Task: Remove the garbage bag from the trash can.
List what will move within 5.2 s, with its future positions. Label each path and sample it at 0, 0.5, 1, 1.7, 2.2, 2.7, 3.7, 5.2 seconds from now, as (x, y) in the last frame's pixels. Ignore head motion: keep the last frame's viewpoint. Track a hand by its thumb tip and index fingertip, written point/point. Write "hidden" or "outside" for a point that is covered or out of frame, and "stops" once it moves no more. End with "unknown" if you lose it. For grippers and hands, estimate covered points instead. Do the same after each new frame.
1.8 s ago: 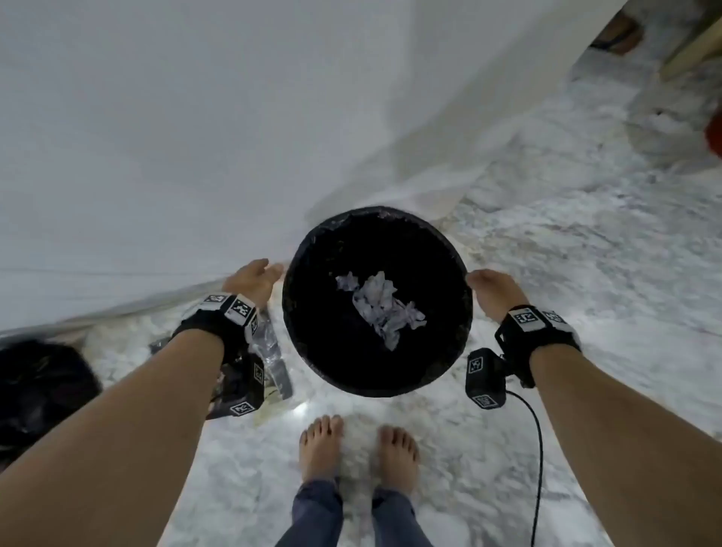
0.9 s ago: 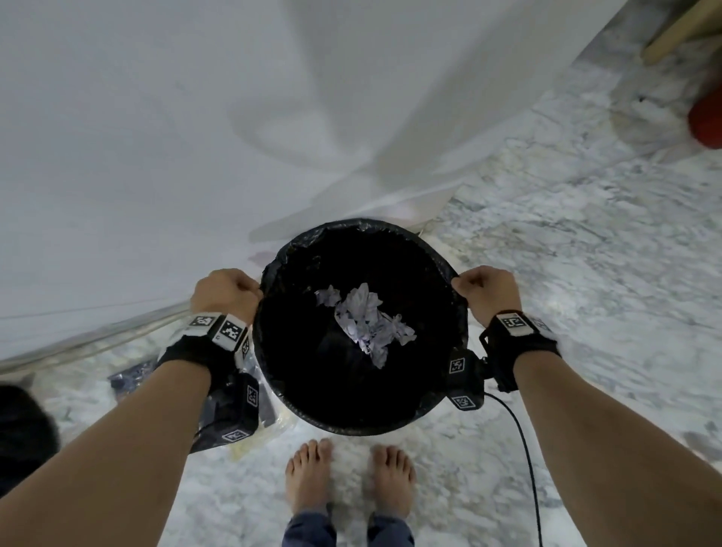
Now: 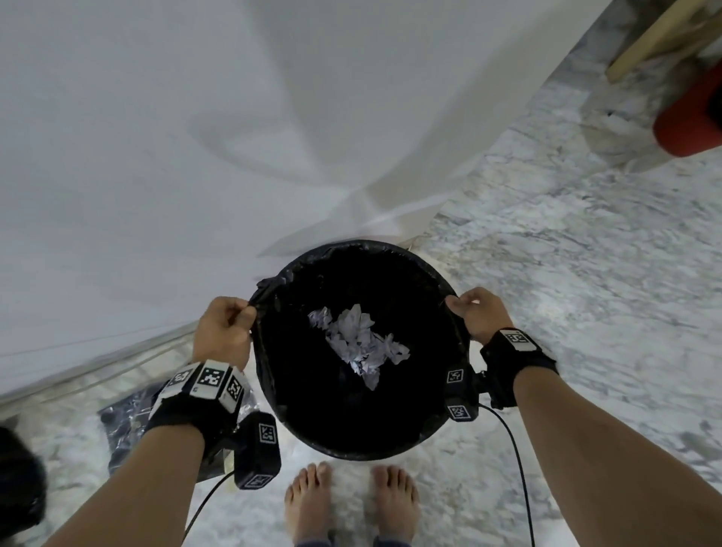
black garbage bag with paper waste: (360, 350) (364, 373) (363, 368) (370, 380) (378, 386) (383, 423) (365, 428) outside
left hand: (255, 306)/(255, 307) (263, 308)/(262, 304) (270, 281)/(274, 286) (303, 308)/(290, 311) (333, 322)/(314, 317) (391, 374)/(391, 365) (272, 380)/(279, 361) (107, 517)/(109, 529)
right hand: (445, 299)/(461, 307) (444, 301)/(440, 305) (442, 299)/(435, 290) (427, 290)/(414, 292) (424, 289)/(416, 284) (403, 294)/(399, 296) (426, 378)/(434, 371) (559, 482)/(571, 474)

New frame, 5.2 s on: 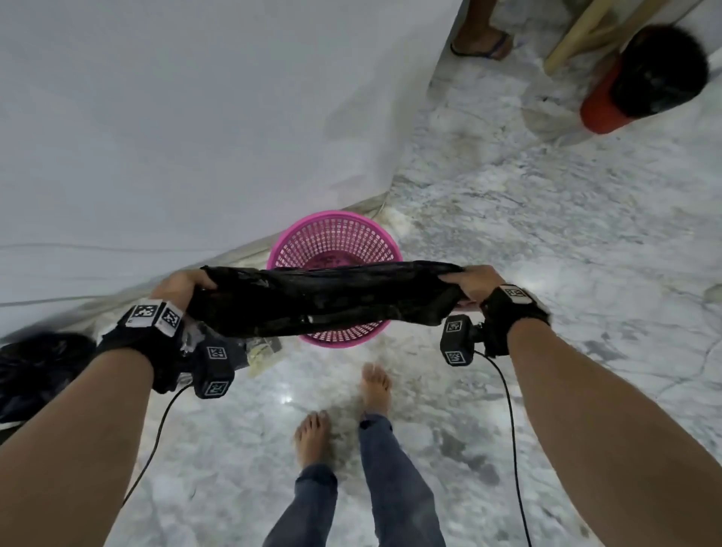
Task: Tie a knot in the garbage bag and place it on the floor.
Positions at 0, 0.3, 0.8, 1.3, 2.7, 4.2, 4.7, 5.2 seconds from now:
black garbage bag with paper waste: (329, 299) (320, 285) (325, 293) (328, 253) (348, 273) (368, 258) (369, 273) (384, 235)
left hand: (213, 291)/(216, 295) (190, 278)/(185, 279) (173, 262)/(177, 258) (254, 182)/(245, 190) (373, 228)/(355, 215) (375, 203)/(384, 197) (375, 205)/(388, 191) (343, 171)/(362, 182)
right hand: (435, 284)/(444, 284) (449, 280)/(449, 250) (456, 285)/(474, 289) (430, 194)/(437, 202) (362, 231)/(348, 218) (400, 206)/(402, 202) (399, 221)/(397, 189) (437, 192)/(425, 205)

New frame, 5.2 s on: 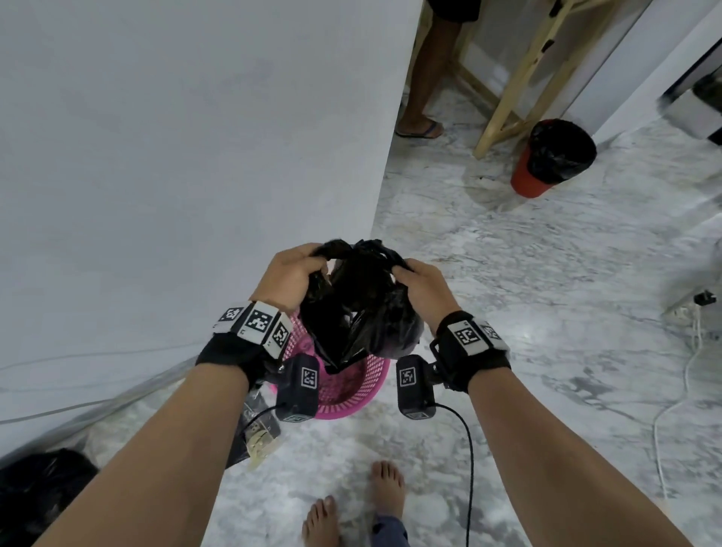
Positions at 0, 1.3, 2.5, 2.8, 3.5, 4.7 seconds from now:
black garbage bag with paper waste: (359, 305) (347, 313) (326, 325) (321, 332) (163, 451) outside
left hand: (322, 263)/(337, 269) (341, 267)/(332, 267) (259, 298)/(273, 285) (247, 316)/(248, 306) outside outside
right hand: (394, 268)/(386, 279) (346, 293)/(350, 266) (409, 278)/(404, 271) (378, 264)/(381, 267) (83, 419)/(67, 428) outside

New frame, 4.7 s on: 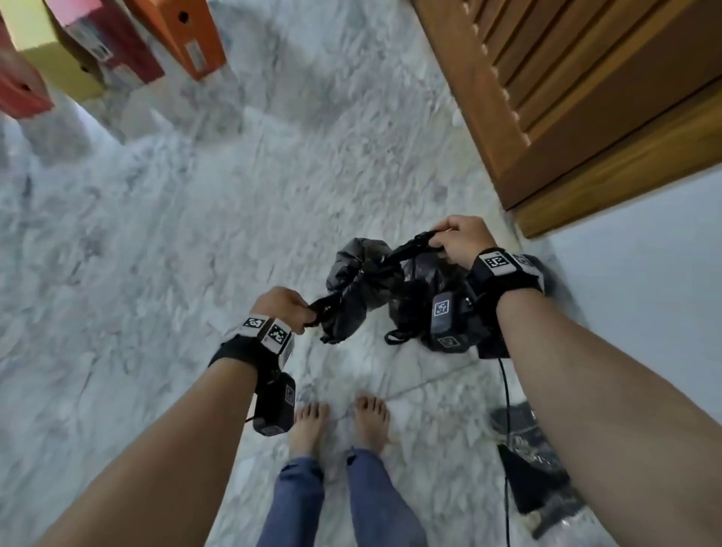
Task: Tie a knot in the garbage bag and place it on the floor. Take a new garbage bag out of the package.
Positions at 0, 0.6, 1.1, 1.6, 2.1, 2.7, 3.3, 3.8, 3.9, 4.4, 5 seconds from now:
black garbage bag with paper waste: (359, 286) (365, 298) (363, 292) (354, 270) (354, 270) hidden hidden hidden hidden hidden hidden
new black garbage bag: hidden hidden hidden hidden hidden (541, 460) (543, 465) (558, 478) (561, 480) (585, 499) (611, 506)
plastic package of garbage bags: (539, 468) (539, 468) (539, 468) (539, 468) (539, 468) (539, 468) (543, 466) (555, 476) (559, 479) (576, 500) (600, 507)
left hand: (313, 317)/(312, 317) (338, 307)/(335, 306) (350, 305)/(343, 311) (498, 363)/(494, 360) (560, 530)/(556, 521) (524, 440)/(534, 434) (529, 441)/(530, 443) (549, 454)/(552, 454) (554, 455)/(558, 456) (574, 474)/(588, 477) (614, 488)/(619, 485)
right hand: (432, 243)/(430, 239) (428, 251)/(425, 243) (437, 273)/(444, 260) (551, 433)/(556, 425) outside (535, 486)/(552, 477) (548, 491)/(550, 480) (565, 501)/(565, 502) (571, 505)/(567, 506) (599, 521)/(617, 513) (633, 527)/(646, 529)

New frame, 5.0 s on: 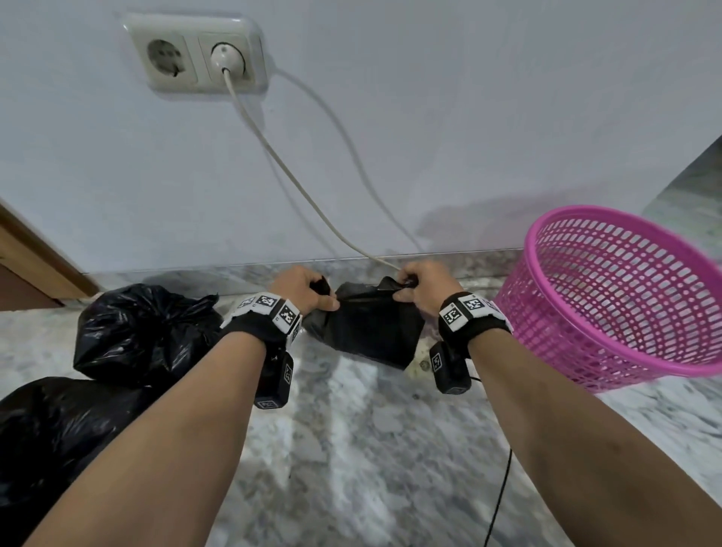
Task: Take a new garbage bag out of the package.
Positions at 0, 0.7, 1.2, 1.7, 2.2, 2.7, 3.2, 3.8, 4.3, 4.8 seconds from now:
new black garbage bag: (367, 316) (355, 350) (349, 352) (357, 334) (353, 342) (375, 289) (392, 252) (449, 147) outside hidden
plastic package of garbage bags: (370, 327) (357, 344) (367, 347) (360, 346) (346, 353) (332, 350) (375, 393) stops
left hand: (337, 307)/(333, 300) (328, 398)/(325, 355) (342, 364)/(341, 363) (333, 361)/(337, 340) (331, 379)/(332, 387) (310, 392)/(307, 390) (335, 316)/(335, 304) (426, 84)/(422, 61) outside outside
right hand: (395, 299)/(398, 287) (364, 386)/(360, 366) (347, 374)/(345, 352) (358, 348)/(367, 346) (371, 319)/(381, 323) (402, 244)/(410, 248) (392, 189)/(402, 172) (484, 102)/(490, 117) outside outside

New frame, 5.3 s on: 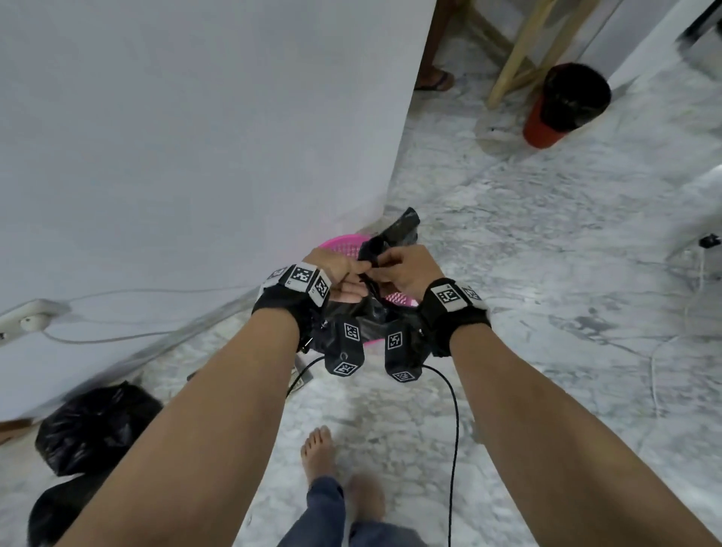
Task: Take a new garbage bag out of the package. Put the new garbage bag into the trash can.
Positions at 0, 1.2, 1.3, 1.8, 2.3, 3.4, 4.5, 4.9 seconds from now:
new black garbage bag: (375, 305) (395, 264) (396, 258) (375, 231) (353, 257) (355, 272) (362, 277) (353, 271)
left hand: (371, 265)/(364, 274) (385, 230)/(378, 227) (382, 221)/(376, 222) (334, 226)/(338, 228) (274, 238)/(278, 244) (293, 264)/(299, 263) (329, 249)/(329, 254) (305, 249)/(305, 257)
right hand: (368, 276)/(374, 270) (392, 222)/(395, 225) (396, 215)/(400, 219) (421, 224)/(416, 223) (443, 237)/(441, 247) (404, 241)/(399, 236) (401, 254)/(401, 254) (392, 239)/(394, 244)

